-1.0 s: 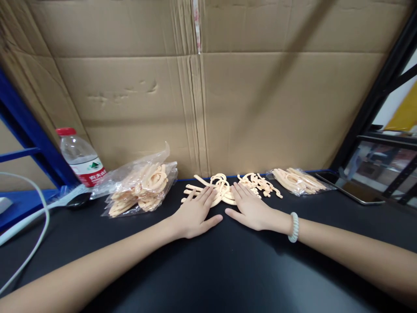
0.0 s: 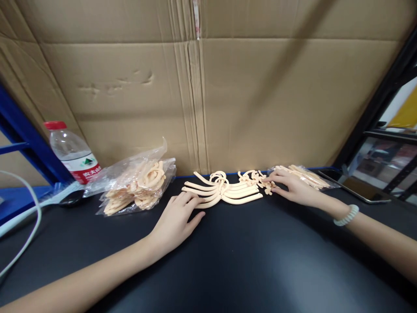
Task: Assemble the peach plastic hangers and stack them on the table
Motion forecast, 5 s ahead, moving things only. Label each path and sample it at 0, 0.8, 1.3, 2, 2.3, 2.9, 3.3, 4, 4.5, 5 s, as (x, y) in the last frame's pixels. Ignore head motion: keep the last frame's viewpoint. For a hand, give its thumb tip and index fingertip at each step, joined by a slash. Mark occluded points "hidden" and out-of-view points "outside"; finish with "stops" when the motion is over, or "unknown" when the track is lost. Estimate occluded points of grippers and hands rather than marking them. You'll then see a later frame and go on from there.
peach plastic hanger body: (220, 197) (221, 197) (221, 190) (216, 185) (214, 183) (212, 191) (214, 193) (214, 187) (204, 181) (222, 221)
small peach hanger end piece: hidden (268, 181) (271, 167) (264, 168) (278, 177) (269, 184) (265, 190) (271, 184) (273, 178) (288, 217)
left hand: (201, 212)/(206, 205) (203, 206)/(204, 209) (202, 206)/(202, 206) (199, 202)/(200, 198) (199, 201)/(203, 196) (196, 203)/(199, 202) (197, 203)/(200, 203) (197, 204)/(203, 201) (196, 200)/(199, 197) (202, 235)/(202, 241)
right hand: (271, 186)/(260, 182) (266, 180)/(258, 183) (286, 159)/(276, 158) (266, 182)/(267, 176) (263, 186)/(262, 188) (260, 190)/(262, 194) (257, 196)/(262, 200) (258, 194)/(263, 196) (278, 180)/(276, 180) (286, 218)/(289, 215)

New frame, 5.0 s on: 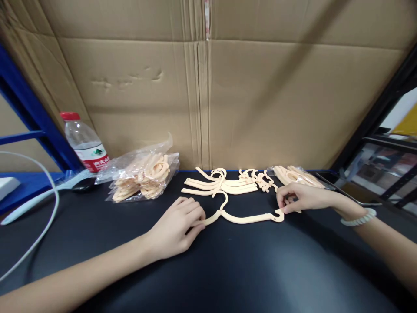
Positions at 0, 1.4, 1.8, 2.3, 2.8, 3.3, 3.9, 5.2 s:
peach plastic hanger body: (220, 188) (220, 188) (219, 187) (219, 179) (215, 178) (213, 177) (213, 179) (216, 184)
small peach hanger end piece: hidden (271, 184) (275, 180) (278, 169) (274, 173) (268, 184) (269, 185) (265, 184)
left hand: (202, 223)/(201, 228) (192, 195)/(195, 190) (192, 192)/(192, 193) (189, 187)/(185, 187) (188, 191)/(179, 191) stops
right hand: (279, 213)/(282, 212) (272, 188)/(279, 193) (276, 181)/(284, 189) (287, 167)/(284, 173) (264, 183)/(266, 184) (262, 188)/(262, 192) (261, 192)/(263, 189) (259, 194)/(263, 197)

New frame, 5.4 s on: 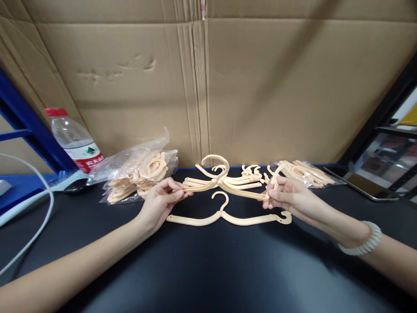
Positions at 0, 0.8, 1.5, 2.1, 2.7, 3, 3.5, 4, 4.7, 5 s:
peach plastic hanger body: (218, 182) (216, 174) (219, 220) (220, 221) (220, 217) stops
peach plastic hanger body: (222, 182) (222, 182) (222, 182) (222, 182) (222, 182) (222, 182) (222, 182) (222, 182) (220, 185) (219, 168)
small peach hanger end piece: (287, 216) (287, 216) (287, 216) (294, 212) (288, 202) (284, 205) stops
small peach hanger end piece: (274, 179) (296, 172) (290, 220) (303, 216) (302, 207) (294, 217) stops
small peach hanger end piece: hidden hidden (279, 188) (279, 188) (279, 188) (279, 188) (280, 186) (280, 183) (286, 167) (297, 169)
left hand: (189, 193)/(177, 194) (194, 203)/(194, 205) (177, 228)/(174, 233) (213, 272)/(221, 221) (220, 263)/(221, 215) (219, 262)/(221, 215) (219, 264)/(220, 214) (219, 266)/(220, 215) (198, 191)/(199, 190) (196, 181)/(196, 184)
right hand: (266, 191)/(271, 192) (273, 180)/(270, 178) (293, 217)/(292, 220) (254, 235)/(245, 199) (249, 231)/(239, 200) (274, 182)/(275, 186) (278, 183)/(281, 188) (277, 181)/(281, 182) (276, 181)/(275, 177) (279, 178)/(280, 176)

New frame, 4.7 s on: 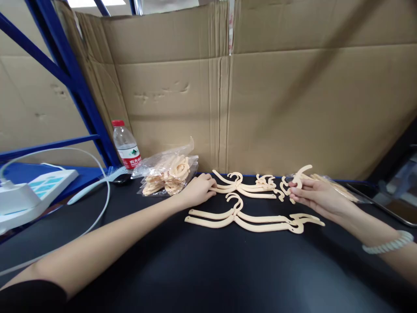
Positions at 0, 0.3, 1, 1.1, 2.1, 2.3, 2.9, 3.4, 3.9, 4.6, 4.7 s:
peach plastic hanger body: (236, 211) (236, 211) (236, 211) (236, 211) (236, 211) (236, 211) (236, 211) (236, 211) (236, 211) (238, 203) (238, 203)
peach plastic hanger body: (234, 217) (234, 217) (234, 217) (234, 217) (234, 217) (234, 217) (234, 217) (234, 217) (234, 217) (236, 209) (236, 208)
peach plastic hanger body: (235, 189) (236, 173) (231, 187) (230, 187) (231, 189) (231, 189) (222, 171) (233, 214) (233, 224) (234, 214) (234, 214)
small peach hanger end piece: (299, 177) (310, 178) (293, 186) (293, 186) (290, 186) (291, 185) (299, 181) (305, 220) (301, 231) (304, 220) (305, 219)
left hand: (215, 192)/(216, 190) (215, 182)/(215, 185) (209, 197)/(215, 196) (208, 197)/(215, 196) (208, 197)/(216, 196) (208, 197)/(215, 196) (206, 190)/(209, 186) (202, 218)/(201, 228) (218, 246)/(229, 225) (232, 251)/(236, 211) (233, 251)/(236, 211)
right hand: (290, 189)/(289, 186) (292, 186)/(294, 185) (284, 193)/(285, 199) (284, 193)/(286, 198) (280, 198)/(286, 203) (281, 198)/(286, 201) (296, 181)/(291, 180) (307, 217)/(305, 217) (284, 219)/(275, 203) (258, 238)/(253, 204) (257, 238)/(253, 204)

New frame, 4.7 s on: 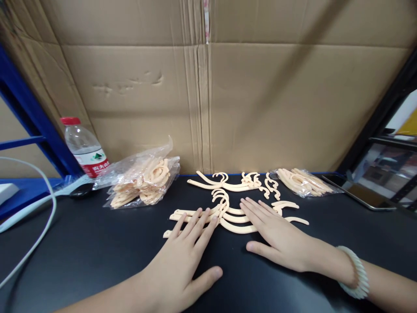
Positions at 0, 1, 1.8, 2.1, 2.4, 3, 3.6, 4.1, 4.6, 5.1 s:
peach plastic hanger body: (220, 185) (220, 185) (220, 185) (220, 185) (220, 186) (218, 173) (221, 205) (211, 196) (214, 198) (214, 199)
small peach hanger end piece: (272, 189) (272, 189) (271, 188) (274, 184) (272, 181) (284, 175) (282, 182) (282, 187) (279, 188) (278, 189)
left hand: (219, 266)/(221, 218) (217, 261)/(222, 219) (211, 253)/(224, 219) (199, 199)/(204, 190) (207, 188)/(209, 186) (199, 175)/(200, 179) (192, 211)/(198, 212) (189, 210)/(200, 204) stops
right hand: (245, 246)/(239, 208) (247, 246)/(240, 208) (272, 192)/(279, 196) (275, 191)/(279, 196) (279, 186)/(283, 192) (282, 172)/(283, 176) (269, 188)/(267, 188) (269, 196)/(270, 198) (271, 200)/(275, 204) (269, 201)/(272, 204)

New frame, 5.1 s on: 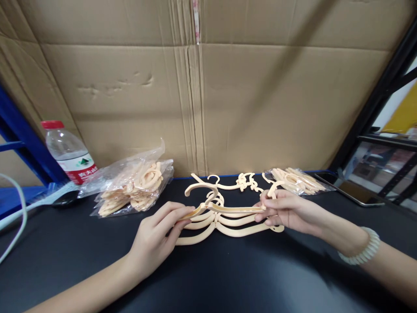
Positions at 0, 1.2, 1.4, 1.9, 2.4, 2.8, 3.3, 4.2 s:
peach plastic hanger body: (208, 203) (197, 182) (194, 180) (215, 214) (217, 221) stops
small peach hanger end piece: (272, 190) (279, 191) (273, 184) (283, 220) (280, 218) (278, 215) stops
small peach hanger end piece: (255, 186) (255, 186) (255, 186) (255, 186) (255, 186) (255, 186) (259, 190) (271, 173)
left hand: (183, 217)/(195, 212) (183, 213)/(192, 204) (179, 209)/(186, 200) (183, 225)/(189, 233) (185, 241)/(190, 249) (187, 238)/(195, 238) (190, 236)/(194, 242) (204, 188)/(206, 183)
right hand: (263, 203)/(267, 206) (269, 192)/(265, 190) (280, 181)/(275, 181) (287, 220)/(283, 216) (282, 221)/(284, 222) (272, 203)/(276, 206) (258, 190)/(265, 194) (277, 173)/(277, 181)

